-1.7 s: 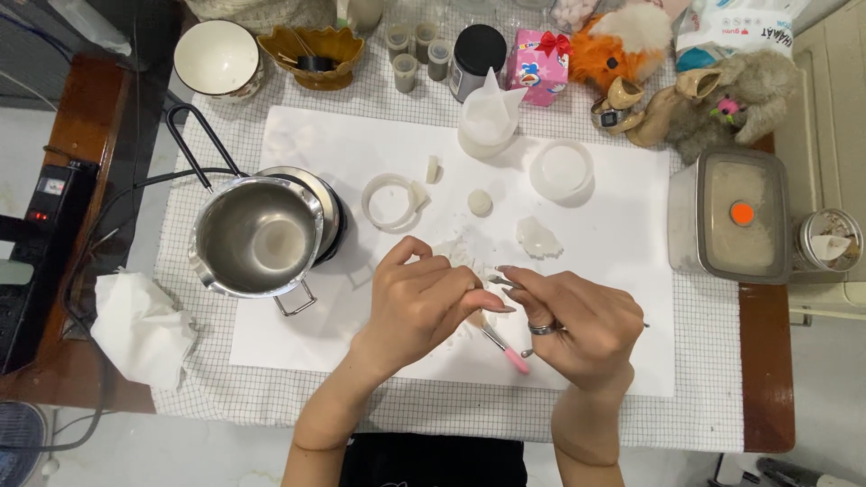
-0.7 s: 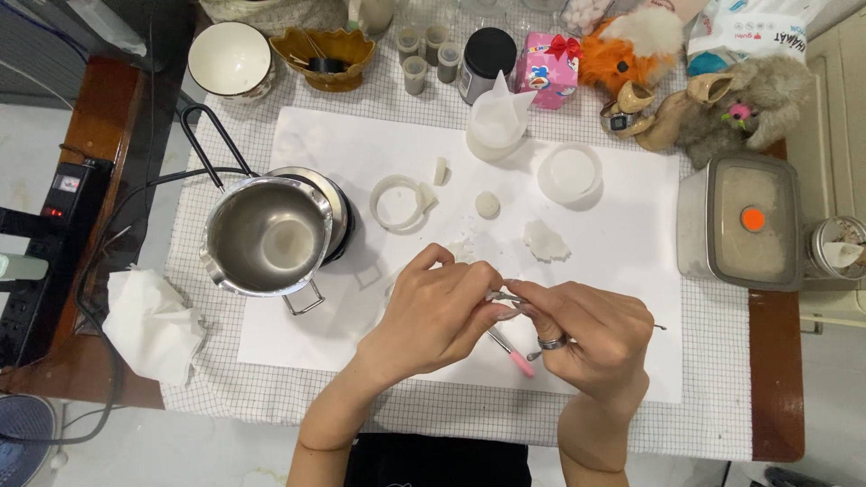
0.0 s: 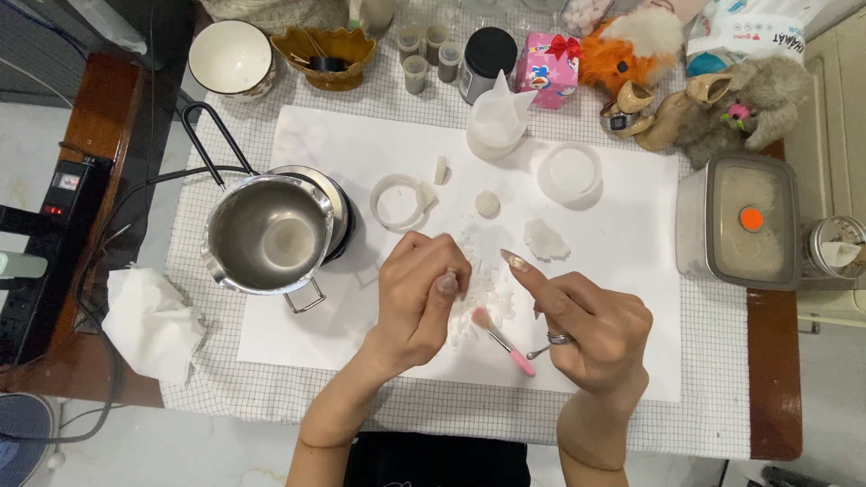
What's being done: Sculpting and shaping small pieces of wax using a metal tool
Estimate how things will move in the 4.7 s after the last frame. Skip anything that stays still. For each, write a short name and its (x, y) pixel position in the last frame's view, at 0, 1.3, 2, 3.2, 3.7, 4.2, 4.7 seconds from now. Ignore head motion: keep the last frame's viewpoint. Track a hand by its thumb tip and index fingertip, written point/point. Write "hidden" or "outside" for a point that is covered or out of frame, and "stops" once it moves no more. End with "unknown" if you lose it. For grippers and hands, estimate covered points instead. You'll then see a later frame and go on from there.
small white wax piece: hidden hidden hidden (487, 316) (487, 318) (495, 306) (503, 304)
left hand: (448, 273)/(474, 293) (514, 322)/(524, 296) (510, 315)/(516, 293) (511, 321)/(504, 298) (507, 321)/(499, 304) (502, 314)/(484, 311) (501, 307)/(496, 307)
right hand: (555, 291)/(518, 269) (532, 318)/(522, 324) (528, 312)/(518, 311) (518, 315)/(508, 310) (520, 318)/(505, 309) (522, 321)/(509, 307) (523, 304)/(512, 299)

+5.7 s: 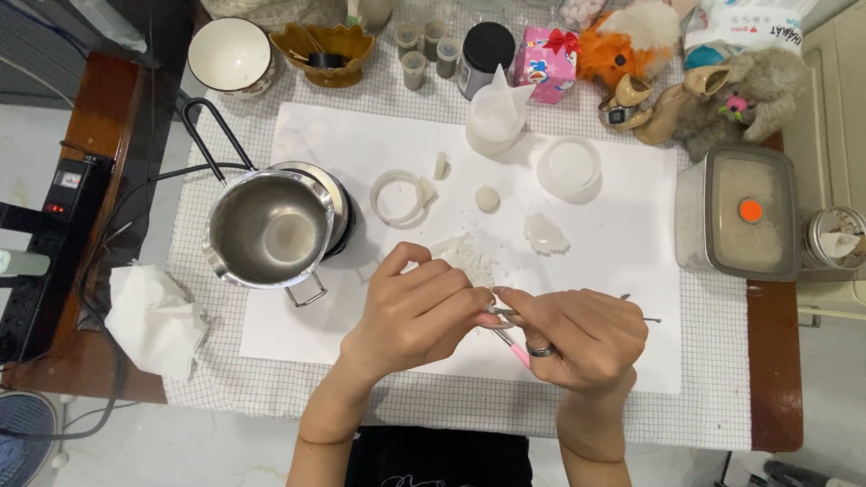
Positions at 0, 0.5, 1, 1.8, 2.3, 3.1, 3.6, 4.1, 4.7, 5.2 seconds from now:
flat-tipped metal sculpting tool: (510, 313) (509, 322) (506, 284) (541, 279) (518, 271) (534, 272) (542, 273) (558, 279) (568, 280) (559, 270)
left hand: (502, 311)/(486, 304) (499, 316)/(480, 314) (495, 275)/(495, 277) (476, 271)/(481, 306) (480, 266)/(476, 286) (503, 254)/(493, 275) (472, 246)/(436, 277) (402, 343)/(382, 359) (494, 262)/(469, 252) (486, 268)/(467, 259)
right hand: (520, 309)/(508, 299) (559, 316)/(510, 298) (516, 274)/(506, 271) (549, 280)/(551, 248) (559, 278)/(518, 259) (514, 263)/(513, 263) (552, 266)/(550, 265) (557, 271)/(561, 271) (567, 277)/(568, 273) (561, 272)/(563, 264)

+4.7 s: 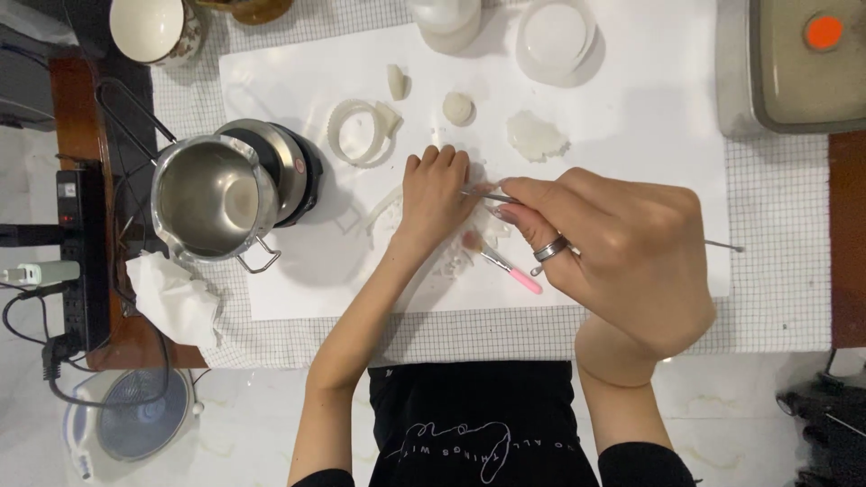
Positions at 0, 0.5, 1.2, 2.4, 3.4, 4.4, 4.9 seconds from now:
flat-tipped metal sculpting tool: (506, 199) (497, 188) (465, 184) (437, 225) (435, 210) (431, 219) (422, 209)
small white wax piece: hidden hidden (406, 183) hidden hidden hidden (327, 203)
left hand: (488, 184)/(456, 179) (485, 193)/(462, 187) (412, 204)/(402, 201) (389, 238)/(391, 209) (372, 203)/(375, 191) (353, 211)/(359, 199) (346, 203)/(330, 177)
right hand: (503, 195)/(507, 190) (502, 190)/(500, 179) (471, 191)/(469, 182) (446, 217)/(448, 218) (427, 213)/(431, 186) (442, 219)/(443, 202) (426, 201)/(429, 190)

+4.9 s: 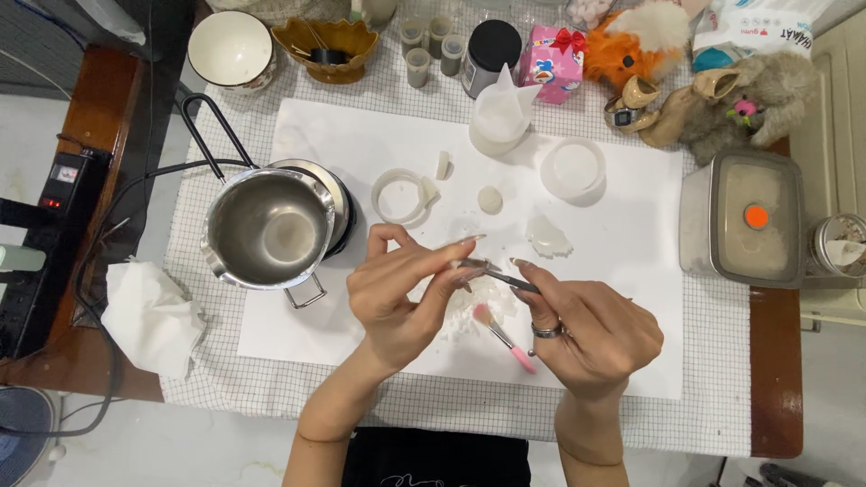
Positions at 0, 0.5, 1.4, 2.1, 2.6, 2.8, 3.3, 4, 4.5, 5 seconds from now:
flat-tipped metal sculpting tool: (522, 284) (526, 291) (524, 295) (529, 290) (530, 274) (538, 276) (537, 287) (537, 290) (540, 281) (539, 278)
small white wax piece: (456, 264) (460, 275) (459, 281) (462, 266) (457, 251) (485, 254) hidden hidden hidden (475, 263)
left hand: (471, 267)/(468, 245) (477, 289)/(468, 249) (472, 283)/(471, 267) (458, 260)/(461, 265) (449, 257)/(455, 305) (449, 262)/(476, 280) (458, 261)/(481, 260) (462, 252)/(494, 252) (465, 247)/(497, 208) (495, 287)/(511, 236)
right hand: (531, 279)/(528, 270) (536, 290)/(529, 278) (533, 290)/(529, 277) (580, 286)/(540, 274) (575, 270)/(545, 259) (557, 282)/(552, 264) (553, 284)/(555, 274) (560, 292)/(552, 271) (560, 283)/(554, 263) (558, 283)/(559, 266)

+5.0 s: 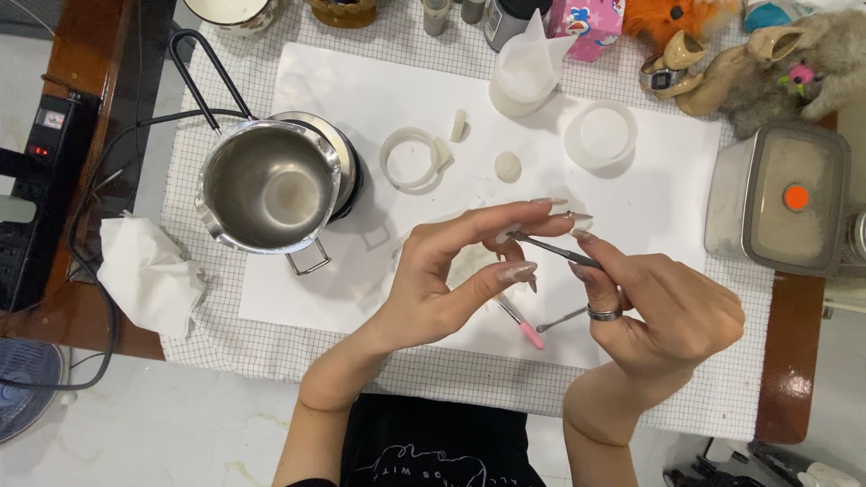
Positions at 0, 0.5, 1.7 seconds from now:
flat-tipped metal sculpting tool: (568, 254) (551, 271) (557, 288)
left hand: (526, 263)/(547, 206) (491, 257)/(532, 225) (508, 287)/(516, 254)
right hand: (590, 261)/(591, 242) (572, 282)/(573, 257) (581, 297)/(569, 265)

